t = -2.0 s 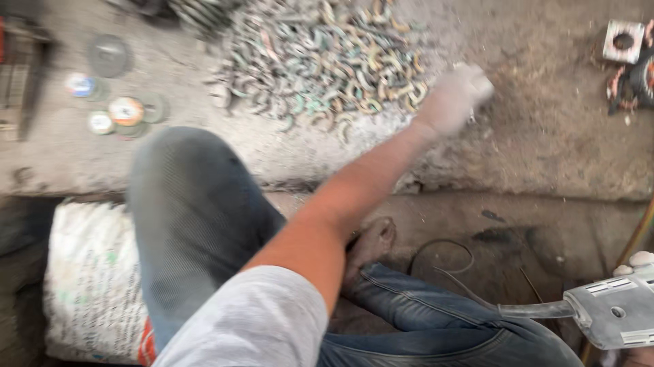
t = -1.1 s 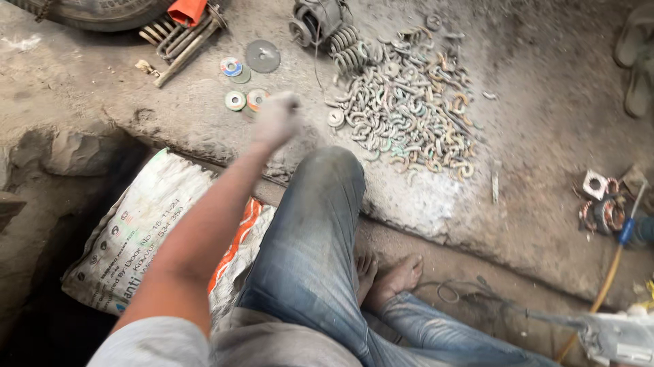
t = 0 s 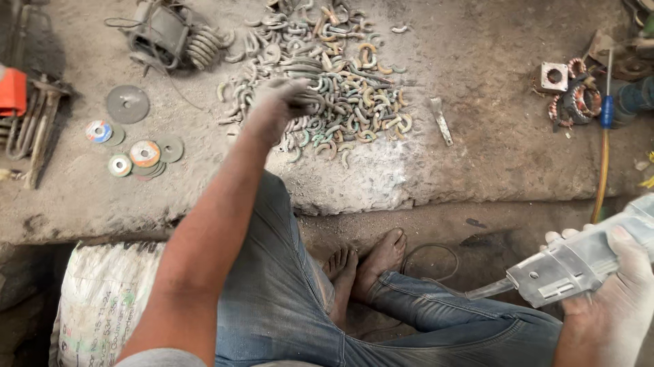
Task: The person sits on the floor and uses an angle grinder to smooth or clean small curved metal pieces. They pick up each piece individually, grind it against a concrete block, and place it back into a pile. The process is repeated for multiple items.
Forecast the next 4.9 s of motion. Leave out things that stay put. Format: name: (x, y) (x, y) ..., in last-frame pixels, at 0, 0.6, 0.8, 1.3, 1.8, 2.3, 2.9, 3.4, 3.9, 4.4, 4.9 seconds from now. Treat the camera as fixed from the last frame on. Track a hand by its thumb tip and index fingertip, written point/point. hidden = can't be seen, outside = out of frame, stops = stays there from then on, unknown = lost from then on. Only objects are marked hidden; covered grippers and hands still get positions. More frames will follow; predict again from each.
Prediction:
grey angle grinder with green disc: (598, 255) (515, 233) (457, 225) (426, 219) (422, 219) (418, 217) (431, 209) (426, 214) (423, 217) (421, 216) (413, 218)
green corroded metal coil: (302, 84) (394, 157) (395, 167) (393, 165) (393, 168) (396, 168) (392, 151) (392, 168) (392, 174) (390, 162) (387, 165)
left hand: (307, 84)/(301, 82) (392, 176)/(394, 147) (392, 183)/(395, 154) (381, 175)/(394, 155) (382, 178)/(394, 158) (381, 177)/(394, 157) (387, 171)/(390, 142) (381, 178)/(406, 152) (384, 174)/(404, 151) (382, 176)/(396, 149) (380, 175)/(391, 150)
right hand: (619, 240)/(605, 230) (489, 237)/(500, 225) (437, 231)/(448, 218) (409, 223)/(418, 215) (406, 222)/(415, 215) (401, 219)/(414, 211) (413, 210)/(421, 205) (410, 215)/(418, 210) (408, 217)/(416, 212) (404, 218)/(415, 211) (395, 221)/(409, 212)

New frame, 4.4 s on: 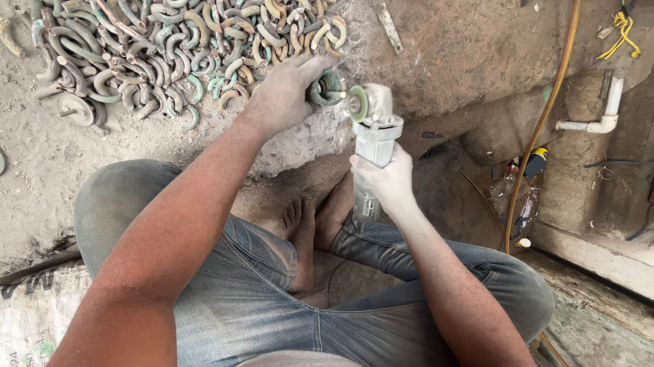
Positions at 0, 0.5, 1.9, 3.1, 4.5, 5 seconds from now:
grey angle grinder with green disc: (373, 151) (364, 154) (380, 144) (354, 145) stops
green corroded metal coil: (325, 89) (322, 92) (321, 77) (315, 89) (311, 80) (309, 81)
left hand: (318, 110)/(328, 70) (315, 108)/(323, 70) (319, 99)/(311, 57) (308, 105)/(304, 78) (296, 98)/(304, 66) (299, 99)/(302, 73)
right hand: (354, 158)/(365, 144) (344, 162)/(359, 146) (362, 148)/(370, 139) (336, 153)/(344, 137) (338, 150)/(345, 139) (335, 149)/(342, 134)

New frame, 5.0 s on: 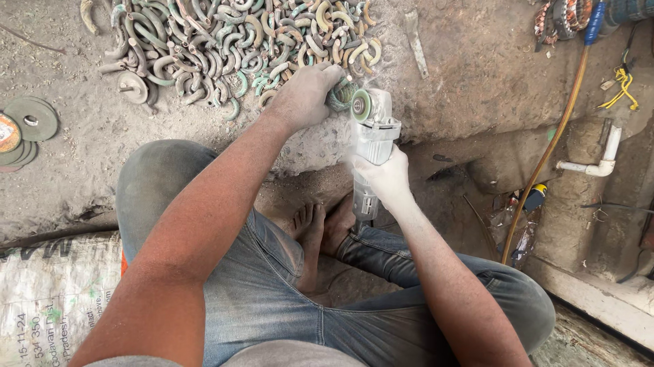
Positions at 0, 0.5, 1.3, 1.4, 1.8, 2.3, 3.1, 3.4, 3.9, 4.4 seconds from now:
green corroded metal coil: (340, 94) (341, 97) (335, 98) (334, 91) (334, 97) (335, 96) (336, 96) (337, 95) (335, 98) (343, 117)
left hand: (329, 109)/(335, 86) (330, 109)/(337, 89) (333, 117)/(344, 82) (330, 114)/(332, 78) (332, 123)/(333, 91) (324, 105)/(332, 88) (323, 105)/(327, 83) (324, 104)/(328, 86) (323, 114)/(347, 83) (319, 118)/(339, 95)
right hand: (355, 158)/(363, 146) (353, 156)/(359, 146) (368, 150)/(376, 143) (366, 151)/(373, 144) (354, 159)/(363, 149) (356, 160)/(367, 147) (351, 155)/(367, 141) (350, 152)/(364, 137) (360, 150)/(371, 140) (360, 158)/(368, 149)

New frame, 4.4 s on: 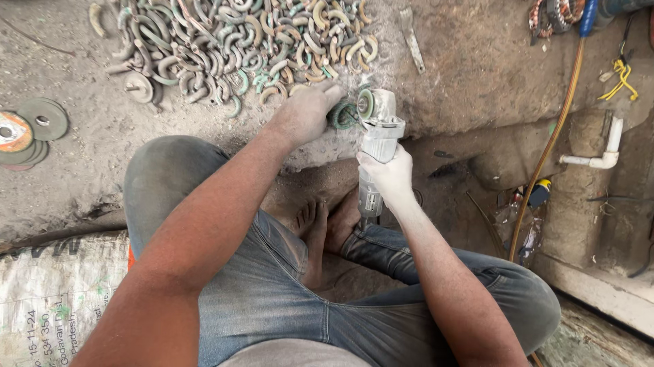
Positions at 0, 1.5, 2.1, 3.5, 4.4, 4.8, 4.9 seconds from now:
grey angle grinder with green disc: (377, 151) (368, 151) (382, 154) (379, 155) (390, 142) stops
green corroded metal coil: (342, 113) (343, 101) (330, 102) (322, 91) (321, 77) stops
left hand: (319, 115)/(338, 92) (342, 115)/(339, 86) (322, 120)/(327, 88) (312, 111)/(315, 98) (299, 92)/(296, 85) (293, 118)/(298, 108) (290, 120)/(298, 110)
right hand: (360, 154)/(368, 145) (351, 159)/(361, 148) (364, 154)/(370, 146) (360, 154)/(369, 144) (371, 143)/(380, 135) stops

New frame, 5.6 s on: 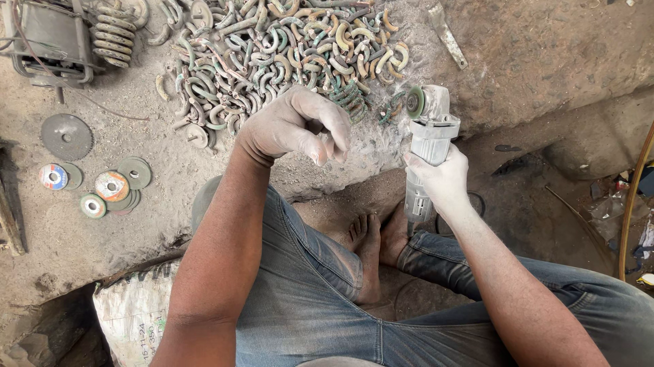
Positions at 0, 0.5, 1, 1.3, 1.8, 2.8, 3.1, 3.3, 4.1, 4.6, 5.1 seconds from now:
grey angle grinder with green disc: (428, 151) (427, 152) (426, 153) (430, 149) (431, 151) (413, 159) (412, 160) (411, 161) (414, 160) (418, 156) (414, 159)
green corroded metal coil: (350, 100) (350, 100) (350, 100) (350, 100) (362, 107) (361, 113) (360, 113) (361, 113) (362, 111) (352, 113) (351, 114)
left hand: (322, 162)/(343, 142) (327, 206)/(399, 181) (352, 129)/(358, 128) (339, 111)/(319, 110) (359, 126)/(355, 102) (351, 123)/(366, 92) (352, 121)/(366, 95) (352, 122)/(365, 95) (356, 117)/(363, 98) (349, 130)/(352, 93) (342, 127)/(351, 98)
right hand: (408, 155)/(416, 145) (408, 153)/(418, 143) (408, 156)/(416, 147) (409, 154)/(419, 144) (411, 155)/(420, 144) (397, 169)/(406, 155) (396, 169)/(406, 155) (394, 170)/(405, 156) (395, 167)/(406, 153) (400, 162)/(408, 151) (396, 168)/(406, 154)

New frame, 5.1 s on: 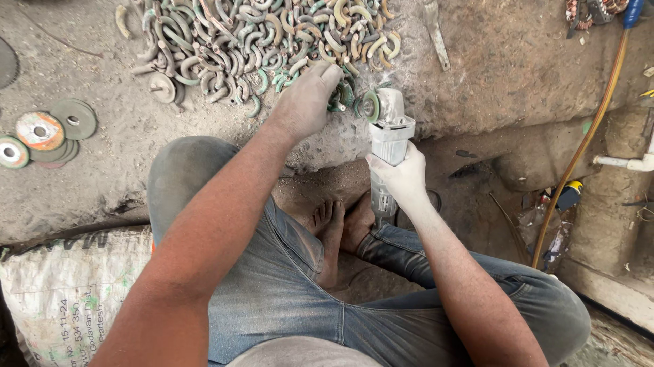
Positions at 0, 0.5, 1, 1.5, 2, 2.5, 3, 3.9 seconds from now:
grey angle grinder with green disc: (387, 151) (379, 151) (379, 151) (379, 151) (379, 155) (439, 127) (530, 130) (587, 141)
green corroded metal coil: (340, 94) (342, 95) (342, 96) (342, 96) (339, 93) (311, 61) hidden hidden
left hand: (323, 107)/(337, 79) (323, 100)/(332, 86) (325, 102)/(332, 86) (323, 101)/(331, 84) (323, 98)/(328, 84) (321, 81)/(301, 52) (279, 68)/(275, 43) (367, 141)/(390, 126)
right hand: (370, 157)/(380, 145) (363, 159)/(373, 144) (361, 157)/(375, 143) (359, 158)/(376, 143) (360, 160)/(377, 147) (420, 131)/(429, 122) (523, 126)/(514, 121) (588, 131)/(560, 126)

